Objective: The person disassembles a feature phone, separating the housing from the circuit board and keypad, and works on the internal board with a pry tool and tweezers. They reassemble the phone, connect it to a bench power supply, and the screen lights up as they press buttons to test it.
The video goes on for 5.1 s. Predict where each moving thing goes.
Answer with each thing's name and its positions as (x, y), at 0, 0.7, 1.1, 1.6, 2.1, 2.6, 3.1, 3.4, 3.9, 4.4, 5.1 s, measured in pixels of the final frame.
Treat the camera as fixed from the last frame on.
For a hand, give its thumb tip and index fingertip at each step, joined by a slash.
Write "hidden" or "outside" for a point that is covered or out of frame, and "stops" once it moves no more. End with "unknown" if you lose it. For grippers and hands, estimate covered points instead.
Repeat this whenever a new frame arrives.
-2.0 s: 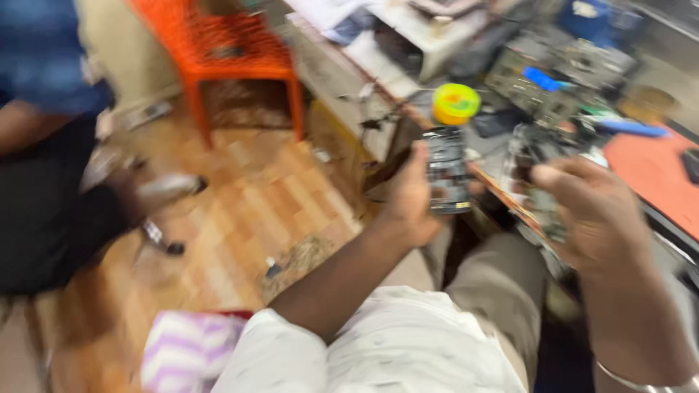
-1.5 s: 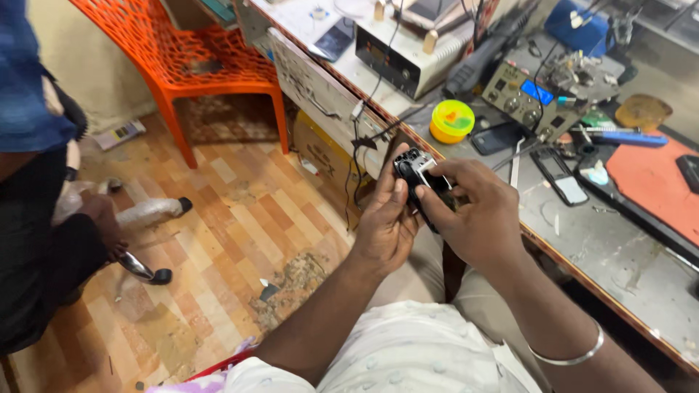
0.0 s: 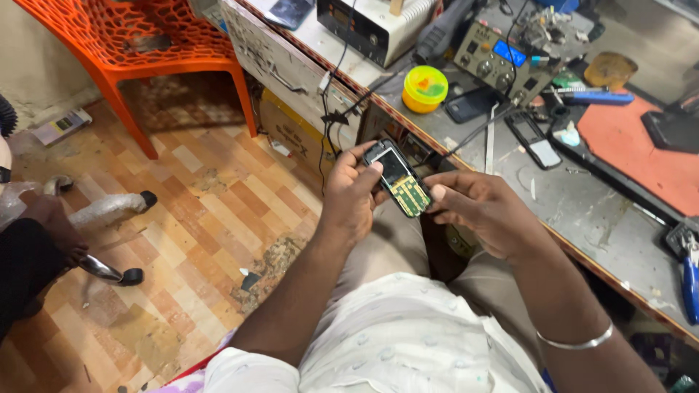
black phone back housing: (395, 178) (399, 168) (403, 166) (403, 165) (405, 161) (403, 161) (406, 161) (415, 172) (413, 168) (409, 165) (429, 172)
green phone circuit board with screen: (400, 181) (403, 171) (406, 170) (407, 169) (408, 165) (407, 165) (411, 167) (418, 176) (417, 173) (413, 168) (431, 177)
left hand: (378, 165)/(375, 146) (394, 181)/(370, 129) (399, 182)/(372, 126) (401, 181)/(370, 123) (411, 191)/(364, 125) (413, 193)/(363, 125) (417, 196)/(367, 125) (417, 209)/(384, 128) (417, 208)/(382, 134) (416, 201)/(395, 140) (420, 202)/(428, 178)
right hand: (435, 192)/(422, 184) (438, 204)/(427, 176) (443, 198)/(429, 176) (443, 193)/(431, 176) (432, 202)/(430, 172) (431, 202)/(426, 173) (427, 203)/(422, 173) (444, 191)/(428, 173) (430, 210)/(426, 174) (425, 205)/(425, 171) (458, 191)/(443, 171)

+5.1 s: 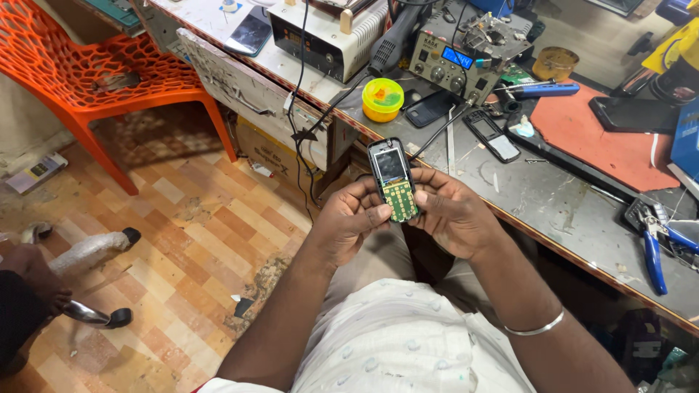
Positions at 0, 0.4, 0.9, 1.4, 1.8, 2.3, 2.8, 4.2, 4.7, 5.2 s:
green phone circuit board with screen: (394, 183) (400, 180) (397, 178) (400, 180) (407, 181) (407, 186) (411, 179) (401, 179) stops
left hand: (386, 209)/(393, 185) (384, 201)/(392, 178) (381, 197)/(392, 177) (391, 207)/(392, 176) (401, 218)/(398, 177) (400, 219)/(398, 178) (398, 213)/(394, 176) (392, 208)/(390, 175) stops
right hand: (421, 194)/(407, 176) (421, 197)/(407, 164) (414, 206)/(411, 155) (410, 194)/(417, 181) (405, 205)/(410, 196) (404, 208)/(418, 196) (404, 199)/(413, 181) (415, 191)/(414, 188) (424, 205)/(418, 188) (417, 206)/(410, 190)

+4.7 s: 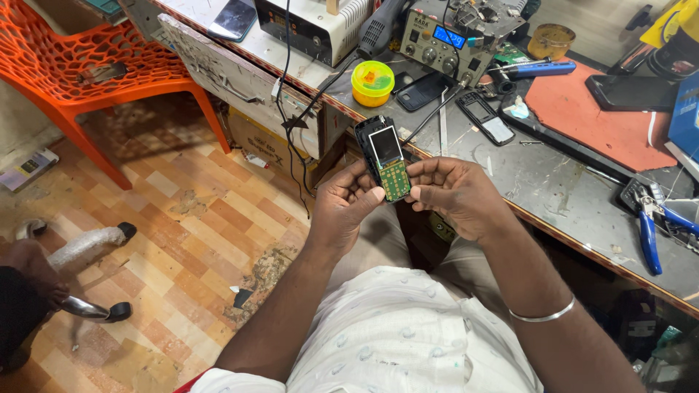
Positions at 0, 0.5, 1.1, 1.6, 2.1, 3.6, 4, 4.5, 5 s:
black phone back housing: (377, 157) (374, 158) (380, 157) (378, 157) (378, 159) (382, 163) (382, 162) (386, 158) (393, 163)
green phone circuit board with screen: (389, 163) (386, 162) (396, 165) (395, 164) (393, 167) (388, 170) (395, 168) (404, 163) (409, 169)
left hand: (380, 194)/(379, 156) (381, 190)/(377, 156) (387, 194)/(380, 158) (384, 193)/(379, 159) (384, 193)/(381, 162) (385, 188)/(388, 175) (388, 189)/(388, 168) (396, 198)/(393, 166) (401, 204)/(395, 168)
right hand: (414, 190)/(408, 173) (407, 191)/(401, 175) (406, 189)/(400, 175) (405, 190)/(399, 177) (403, 192)/(397, 178) (403, 180)/(396, 170) (405, 181)/(401, 165) (395, 184)/(412, 171) (400, 191)/(418, 180)

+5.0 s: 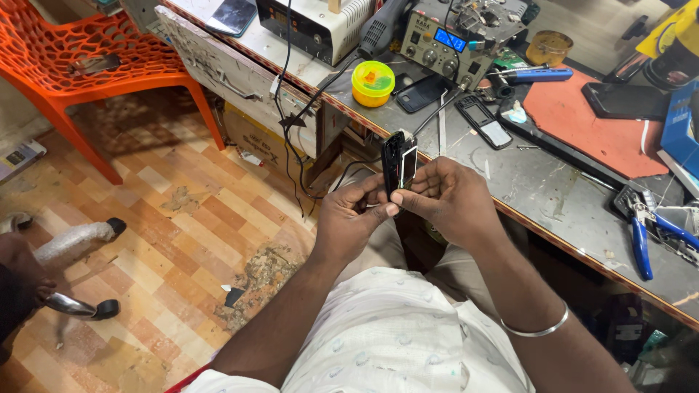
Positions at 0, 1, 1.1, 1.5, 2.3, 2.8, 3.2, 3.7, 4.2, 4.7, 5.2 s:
black phone back housing: (391, 168) (382, 169) (383, 170) (392, 204) (416, 207) (416, 215) (418, 217) (417, 218) (416, 216) (407, 217) (425, 217)
green phone circuit board with screen: (406, 175) (394, 173) (394, 176) (393, 209) (420, 207) (419, 215) (419, 218) (418, 218) (416, 216) (407, 217) (425, 221)
left hand: (398, 209)/(393, 173) (367, 175)/(388, 168) (364, 177)/(384, 171) (375, 185)/(393, 191) (397, 218)/(405, 169) (397, 226)/(408, 179) (399, 228)/(412, 184) (398, 224)/(411, 183) (402, 228)/(410, 180) (401, 214)/(400, 191) (415, 225)/(412, 202)
right hand: (398, 197)/(415, 185) (403, 191)/(410, 178) (390, 202)/(404, 189) (397, 248)/(397, 199) (421, 230)/(423, 201) (421, 237)/(420, 209) (422, 238)/(420, 213) (417, 236)/(418, 213) (410, 232)/(416, 211) (415, 223)/(426, 194) (434, 221)/(441, 206)

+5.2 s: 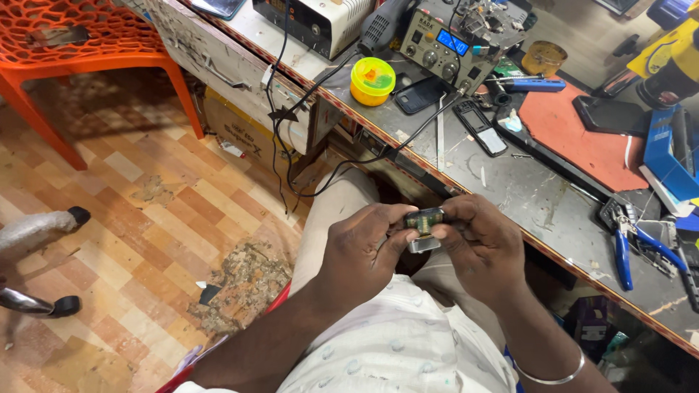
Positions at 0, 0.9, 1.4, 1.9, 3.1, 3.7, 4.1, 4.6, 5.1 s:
black phone back housing: (424, 224) (399, 234) (422, 233) (422, 213) (399, 203) (386, 197) (400, 200) (398, 208) (412, 209)
green phone circuit board with screen: (424, 228) (398, 229) (420, 219) (422, 215) (400, 210) (388, 204) (400, 208) (397, 215) (411, 217)
left hand: (415, 232)/(413, 209) (394, 219)/(392, 210) (401, 234)/(414, 219) (414, 228)/(406, 191) (404, 226)/(402, 214) (396, 221)/(395, 209) (396, 221)/(398, 218) (391, 223)/(393, 215) (400, 232)/(407, 207)
right hand: (432, 228)/(440, 214) (402, 220)/(397, 206) (433, 237)/(429, 219) (442, 220)/(438, 209) (413, 231)/(408, 219) (406, 234)/(402, 220) (412, 221)/(407, 210) (403, 224)/(399, 219) (435, 216)/(445, 185)

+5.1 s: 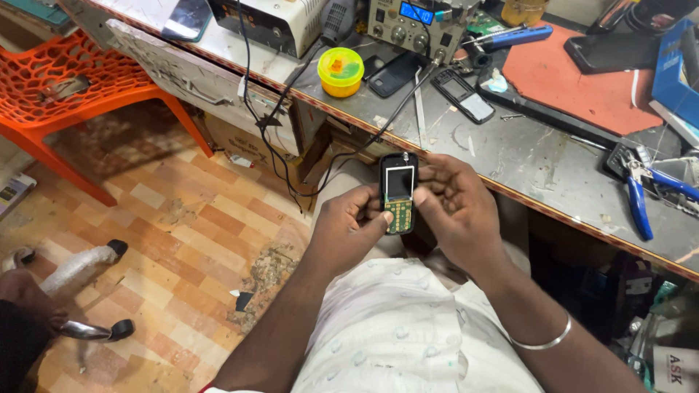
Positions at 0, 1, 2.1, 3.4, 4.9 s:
black phone back housing: (399, 192) (396, 216) (399, 228) stops
green phone circuit board with screen: (399, 200) (396, 221) (400, 232) stops
left hand: (391, 217)/(394, 190) (380, 201)/(384, 191) (390, 215)/(389, 203) (392, 212)/(388, 206) (386, 205)/(384, 206)
right hand: (420, 195)/(427, 162) (412, 204)/(406, 186) (404, 204)/(398, 199) (410, 212)/(397, 206) (415, 218)/(402, 205)

